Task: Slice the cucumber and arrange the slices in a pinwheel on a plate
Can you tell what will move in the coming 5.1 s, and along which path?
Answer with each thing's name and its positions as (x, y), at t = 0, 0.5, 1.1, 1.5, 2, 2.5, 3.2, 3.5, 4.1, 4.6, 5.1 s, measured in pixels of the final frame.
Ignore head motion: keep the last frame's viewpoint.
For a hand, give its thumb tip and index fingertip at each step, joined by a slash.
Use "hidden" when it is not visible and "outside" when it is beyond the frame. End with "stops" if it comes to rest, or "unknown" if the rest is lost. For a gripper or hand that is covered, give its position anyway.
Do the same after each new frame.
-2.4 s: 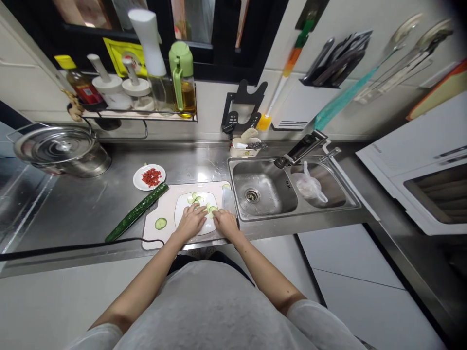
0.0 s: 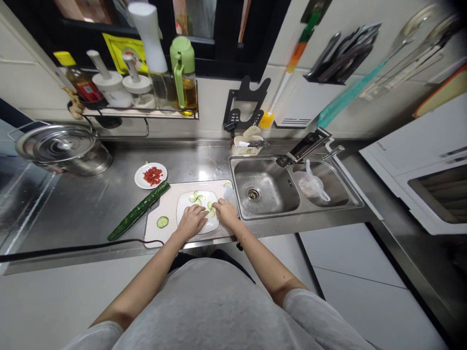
thin cucumber slice: (162, 222) (162, 222) (162, 222) (162, 222) (162, 222) (162, 222) (162, 221) (162, 219) (187, 215) (190, 210) (190, 206)
left hand: (206, 218)/(209, 212) (206, 218)/(210, 212) (202, 215)/(203, 210) (157, 217)/(157, 213) (154, 222)/(153, 218) (160, 221)/(157, 218) (159, 222)/(160, 222) (165, 216)/(162, 216) (188, 216)/(185, 212) (185, 206)/(188, 216) (191, 208)/(191, 210)
right hand: (217, 208)/(212, 207) (220, 206)/(218, 202) (220, 207)/(220, 207) (235, 201)/(231, 200) (236, 199)/(234, 198) (234, 200)/(233, 199) (221, 204)/(220, 202) (204, 209)/(203, 208) (190, 211)/(189, 214) (194, 207)/(191, 210) (195, 210)/(192, 211)

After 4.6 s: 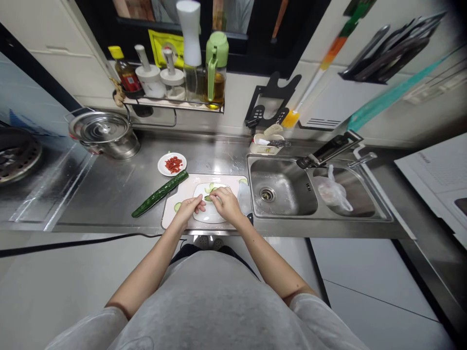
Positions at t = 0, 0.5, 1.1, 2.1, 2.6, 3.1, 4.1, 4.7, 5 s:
thin cucumber slice: (209, 198) (209, 195) (209, 200) (210, 207) (210, 209) (211, 211) stops
left hand: (204, 194)/(205, 204) (209, 196)/(208, 199) (211, 203)/(208, 204) (210, 210)/(207, 214) (209, 209)/(208, 207) (209, 209)/(209, 205) (208, 210)/(209, 205) (207, 206)/(206, 203) (189, 206)/(189, 209)
right hand: (212, 196)/(209, 198) (212, 199)/(210, 200) (213, 205)/(212, 207) (214, 213)/(213, 213) (215, 216)/(214, 214) (215, 218)/(214, 216) (214, 218)/(214, 216) (220, 210)/(220, 205) (231, 205)/(230, 201)

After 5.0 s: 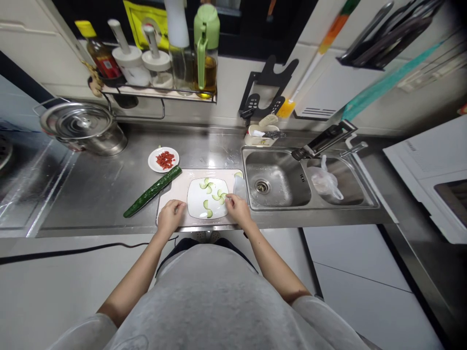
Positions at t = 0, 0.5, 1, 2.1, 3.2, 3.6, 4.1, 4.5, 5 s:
thin cucumber slice: (173, 205) (173, 205) (173, 204) (190, 191) (197, 179) (198, 179) (199, 179) (202, 184) (204, 202)
left hand: (183, 204)/(184, 206) (168, 208)/(168, 206) (172, 206)/(169, 205) (190, 191)/(184, 190) (198, 177)/(193, 170) (200, 177)/(191, 167) (201, 178)/(193, 168) (202, 183)/(195, 172) (205, 203)/(201, 196)
right hand: (227, 200)/(225, 196) (228, 199)/(226, 196) (230, 199)/(227, 197) (200, 187)/(198, 184) (202, 180)/(201, 183) (204, 180)/(204, 183) (205, 181)/(206, 184) (206, 185)/(207, 187) (208, 204)/(209, 205)

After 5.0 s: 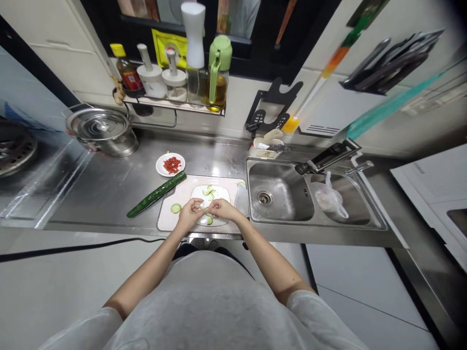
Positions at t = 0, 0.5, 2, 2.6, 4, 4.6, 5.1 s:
left hand: (206, 209)/(202, 202) (205, 215)/(205, 210) (206, 215)/(205, 215) (180, 209)/(179, 207) (174, 210)/(174, 206) (176, 210)/(177, 206) (179, 204)/(178, 203)
right hand: (209, 210)/(210, 211) (210, 214)/(211, 215) (215, 209)/(214, 210) (258, 199)/(254, 196) (245, 200)/(243, 198) (246, 201)/(244, 200) (240, 198)/(238, 199)

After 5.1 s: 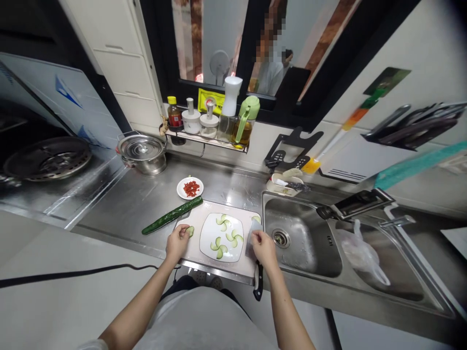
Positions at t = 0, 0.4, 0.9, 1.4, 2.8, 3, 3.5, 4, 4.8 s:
thin cucumber slice: (190, 230) (206, 233) (218, 235) (220, 236) (211, 228) stops
left hand: (191, 229)/(190, 228) (206, 230)/(205, 226) (217, 232)/(214, 228) (219, 232)/(217, 227) (211, 231)/(209, 224) (210, 230)/(207, 224) (208, 229)/(206, 224) (203, 227)/(207, 223) (204, 227)/(206, 225)
right hand: (254, 235)/(251, 235) (222, 235)/(219, 233) (222, 232)/(221, 235) (222, 237)/(217, 237) (213, 234)/(211, 235) (212, 234)/(210, 235) (212, 232)/(210, 235) (211, 229)/(210, 232) (211, 234)/(210, 233)

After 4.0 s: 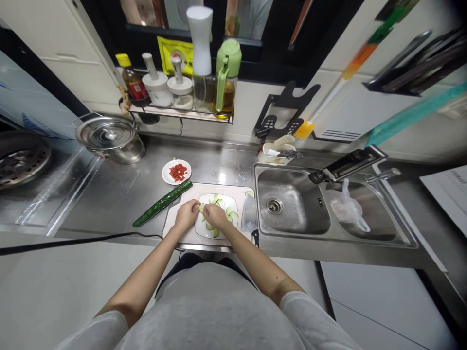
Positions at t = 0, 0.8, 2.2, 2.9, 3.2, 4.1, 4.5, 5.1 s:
thin cucumber slice: (182, 219) (182, 219) (182, 219) (182, 219) (182, 219) (185, 219) (210, 224) (214, 223)
left hand: (196, 210)/(200, 205) (198, 210)/(200, 207) (199, 209)/(201, 206) (175, 214)/(176, 211) (175, 218)/(175, 214) (184, 219)/(183, 215) (209, 220)/(207, 217) (216, 222)/(213, 219)
right hand: (205, 210)/(205, 213) (206, 216)/(205, 214) (206, 213)/(206, 210) (258, 213)/(255, 215) (257, 214)/(254, 215) (249, 216)/(246, 219) (217, 224)/(215, 222) (218, 219)/(218, 224)

